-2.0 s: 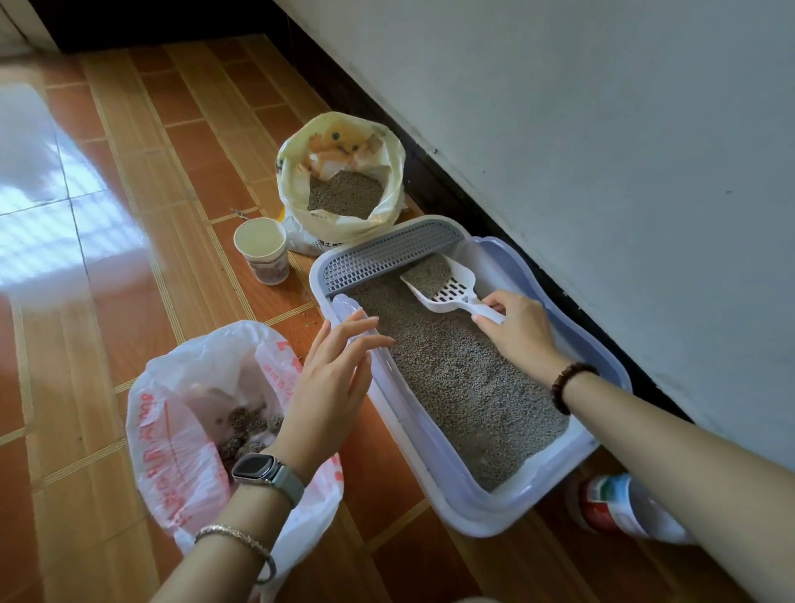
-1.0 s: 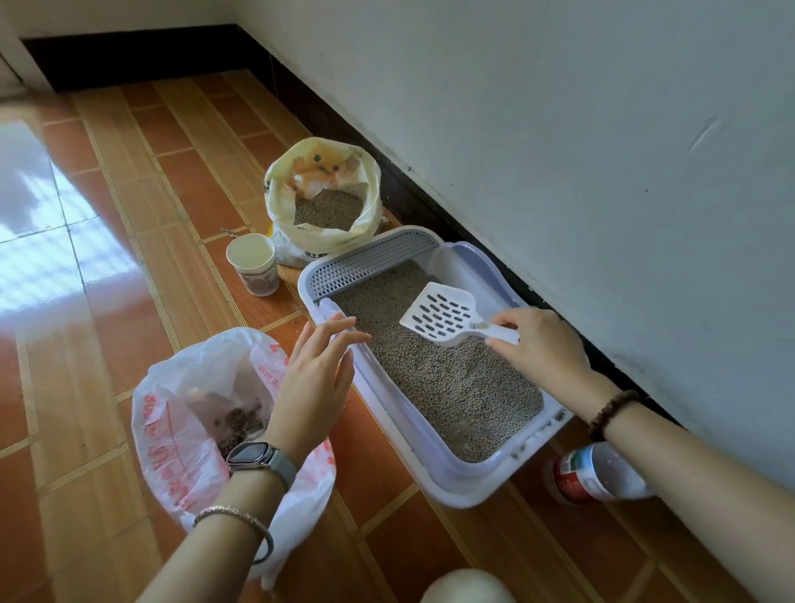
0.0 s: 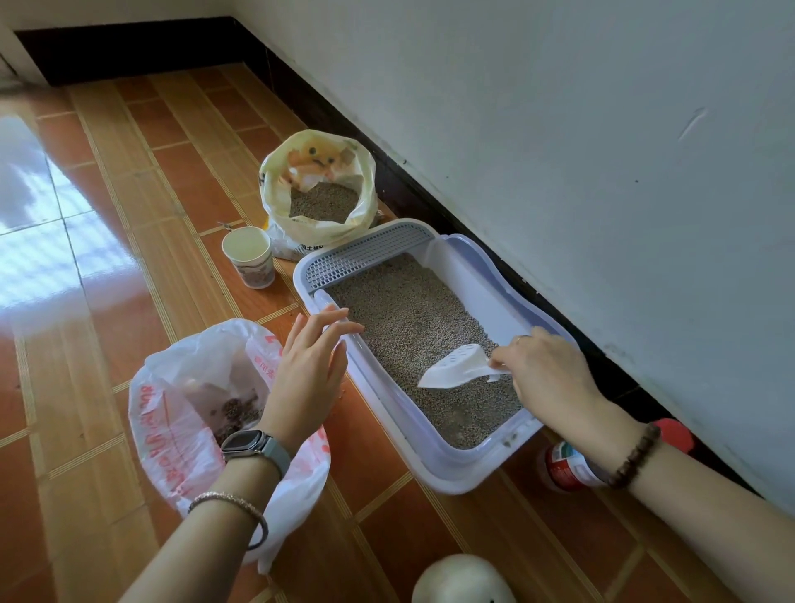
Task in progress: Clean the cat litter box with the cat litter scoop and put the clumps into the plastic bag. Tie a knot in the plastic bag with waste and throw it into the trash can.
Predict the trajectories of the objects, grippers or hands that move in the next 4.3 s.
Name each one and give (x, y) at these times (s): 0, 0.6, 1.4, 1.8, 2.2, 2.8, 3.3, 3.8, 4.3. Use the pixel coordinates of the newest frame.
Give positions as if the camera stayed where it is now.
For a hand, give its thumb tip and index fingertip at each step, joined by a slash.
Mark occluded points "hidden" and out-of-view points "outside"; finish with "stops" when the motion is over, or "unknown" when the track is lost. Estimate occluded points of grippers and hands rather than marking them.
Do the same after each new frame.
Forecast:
white plastic bag with red print: (227, 435) (227, 435) (244, 435) (241, 434) (225, 443) (222, 446) (202, 438) (195, 451) (180, 474)
left hand: (340, 343)/(358, 330) (350, 345)/(364, 327) (172, 467)/(159, 440) (181, 466)/(156, 447) (140, 470)/(143, 464) (122, 515)/(189, 491) (114, 470)/(141, 478) (107, 560)/(84, 514) (76, 525)/(46, 504)
right hand: (516, 355)/(486, 351) (499, 378)/(489, 342) (268, 394)/(261, 355) (278, 408)/(282, 377) (261, 400)/(253, 398) (255, 466)/(295, 424) (273, 412)/(225, 400) (270, 409)/(270, 409) (198, 508)/(217, 503)

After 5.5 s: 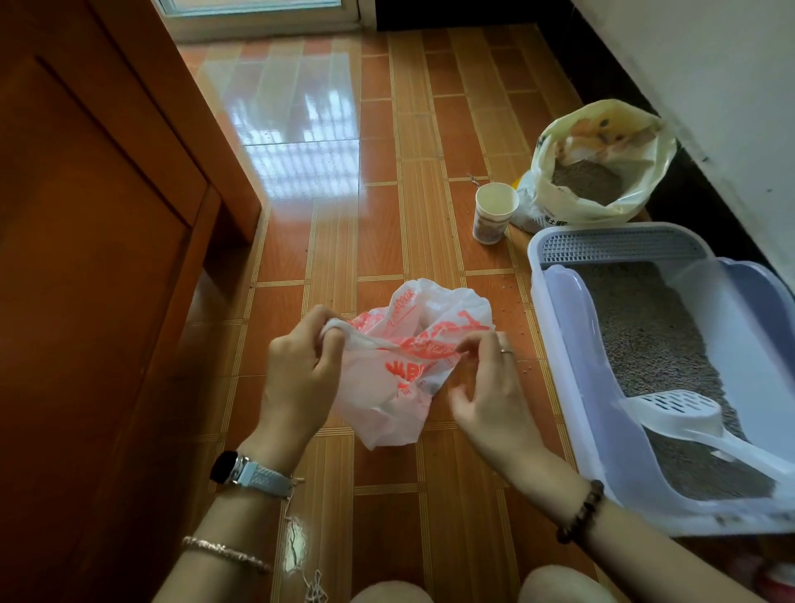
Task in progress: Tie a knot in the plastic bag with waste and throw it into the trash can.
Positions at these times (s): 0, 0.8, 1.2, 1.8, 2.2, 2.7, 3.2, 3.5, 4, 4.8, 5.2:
white plastic bag with red print: (404, 356) (394, 351) (386, 353) (427, 403) (425, 409) (422, 392) (414, 391) (410, 372) (393, 372) (390, 343) (396, 305)
left hand: (333, 319)/(346, 338) (411, 343)/(416, 338) (442, 396)/(443, 400) (401, 313)/(378, 296) (406, 324)/(393, 365) (388, 305)/(376, 288) (386, 290)/(388, 274) (354, 266)/(347, 246) (319, 308)/(310, 331) (314, 374)/(288, 379) (251, 219)/(242, 194)
right hand: (453, 383)/(456, 350) (440, 332)/(447, 318) (480, 325)/(459, 342) (486, 338)/(481, 320) (460, 345)/(465, 345) (488, 333)/(494, 319) (487, 340)/(482, 353) (525, 280)/(528, 279) (538, 248)/(490, 313) (486, 263)/(500, 284) (498, 217)/(519, 220)

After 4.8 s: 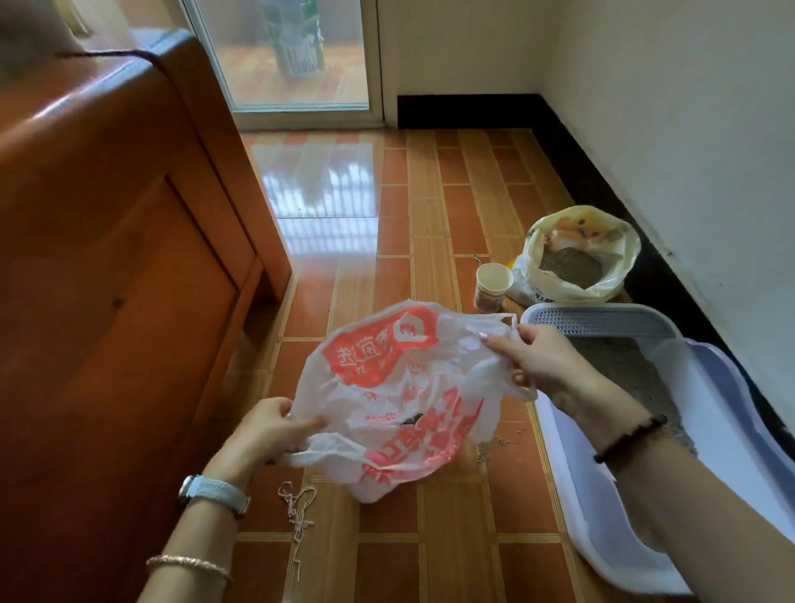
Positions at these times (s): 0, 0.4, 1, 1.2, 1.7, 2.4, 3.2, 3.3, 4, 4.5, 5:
white plastic bag with red print: (400, 398) (408, 367) (431, 353) (432, 340) (420, 331) (422, 329) (423, 338) (425, 341) (428, 348) (427, 349) (433, 357)
left hand: (335, 422)/(311, 425) (308, 300)/(301, 281) (358, 210)/(347, 168) (388, 202)/(372, 154) (373, 306)/(312, 255) (393, 303)/(387, 292) (420, 285)/(420, 304) (407, 269)/(412, 288) (403, 303)/(411, 298) (396, 292)/(411, 306) (407, 286)/(416, 301)
right hand: (479, 336)/(491, 353) (488, 303)/(505, 304) (504, 202)/(493, 196) (474, 214)/(468, 198) (473, 302)/(480, 223) (475, 297)/(472, 309) (459, 305)/(446, 307) (462, 301)/(451, 305) (425, 362)/(424, 310) (437, 304)/(430, 306) (462, 281)/(465, 314)

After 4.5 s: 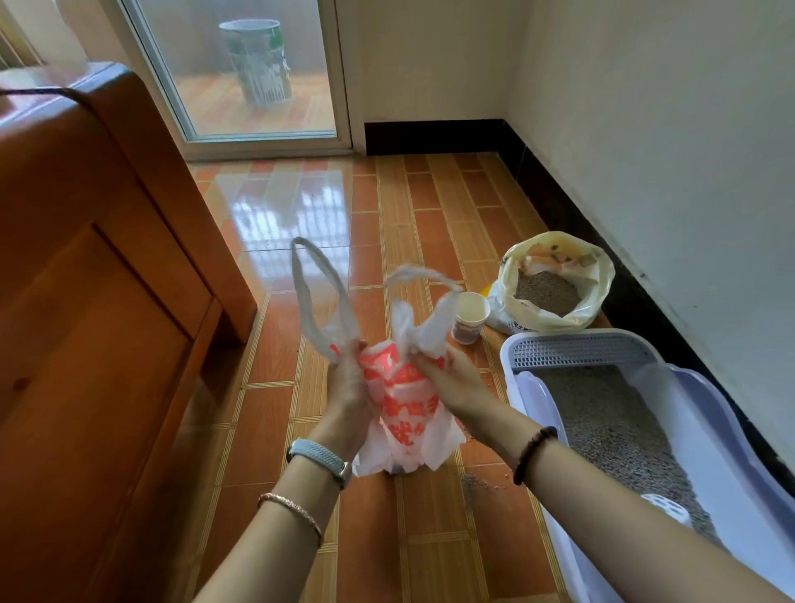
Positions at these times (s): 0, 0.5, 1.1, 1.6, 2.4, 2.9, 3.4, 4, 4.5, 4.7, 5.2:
white plastic bag with red print: (401, 400) (407, 411) (400, 434) (404, 434) (396, 437) (386, 428) (396, 428) (411, 437) (420, 443) (415, 444) (408, 438)
left hand: (364, 338)/(381, 353) (375, 332)/(386, 349) (404, 385)/(407, 395) (420, 405)/(423, 392) (398, 355)/(405, 408) (392, 345)/(408, 360) (413, 361)/(413, 368) (401, 378)/(396, 362) (415, 388)/(410, 374) (431, 407)/(421, 374) (403, 382)/(402, 371)
right hand: (409, 350)/(402, 351) (435, 323)/(440, 360) (394, 349)/(375, 346) (401, 357)/(407, 385) (422, 352)/(407, 352) (411, 384)/(413, 388) (408, 356)/(402, 347) (421, 366)/(400, 366) (425, 374)/(423, 372) (426, 364)/(429, 355) (435, 348)/(444, 338)

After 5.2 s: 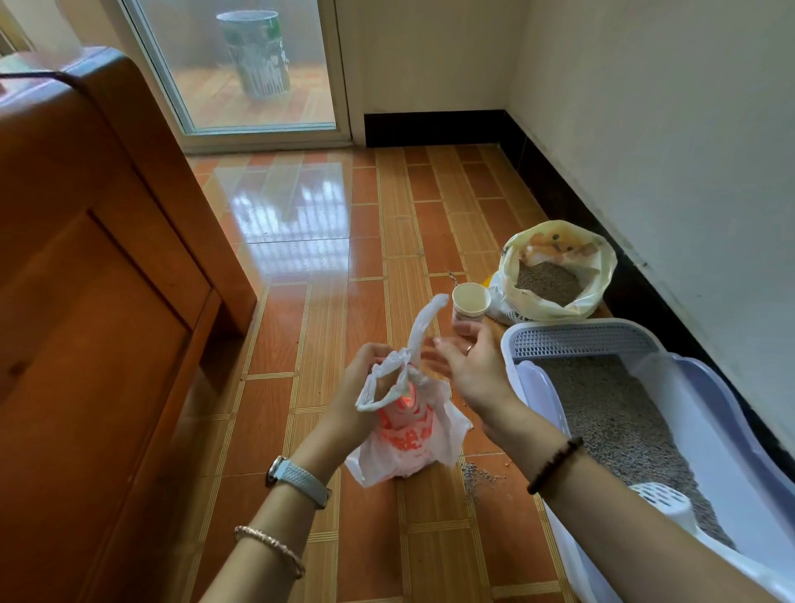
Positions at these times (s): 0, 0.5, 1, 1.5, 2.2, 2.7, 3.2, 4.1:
white plastic bag with red print: (407, 425) (408, 426) (404, 421) (406, 424) (409, 403) (406, 292) hidden hidden
left hand: (403, 369)/(402, 358) (397, 366)/(397, 366) (331, 380)/(340, 389) (330, 381)/(344, 390) (372, 317)/(399, 339) (402, 263)/(391, 230) outside unknown
right hand: (435, 335)/(444, 325) (406, 359)/(409, 361) (439, 366)/(442, 373) (460, 375)/(462, 384) (411, 338)/(410, 343) (396, 231)/(406, 252) outside unknown

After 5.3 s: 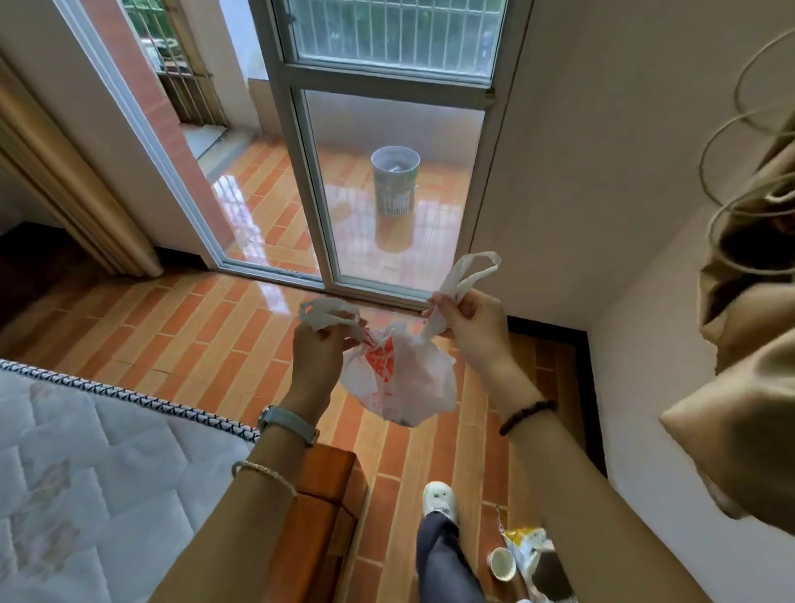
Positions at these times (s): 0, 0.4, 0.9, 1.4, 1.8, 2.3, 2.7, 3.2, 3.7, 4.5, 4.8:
white plastic bag with red print: (397, 370) (378, 245) (283, 184) (208, 130) (174, 96) (157, 72) (174, 54) (227, 47) (274, 31) (349, 40) (372, 65)
left hand: (351, 324)/(358, 318) (332, 229)/(342, 226) (241, 174)/(248, 166) (167, 116)/(181, 114) (131, 83)/(141, 73) (129, 57)/(130, 43) (159, 41)/(158, 32) (218, 37)/(220, 32) (267, 22)/(270, 22) (346, 36)/(352, 34) (366, 61)/(372, 56)
right hand: (435, 293)/(432, 302) (388, 189)/(388, 201) (286, 139)/(282, 138) (206, 93)/(204, 96) (172, 68)/(171, 72) (167, 43)/(163, 44) (194, 35)/(192, 38) (248, 23)/(247, 27) (291, 13)/(290, 17) (360, 24)/(362, 38) (386, 60)/(383, 67)

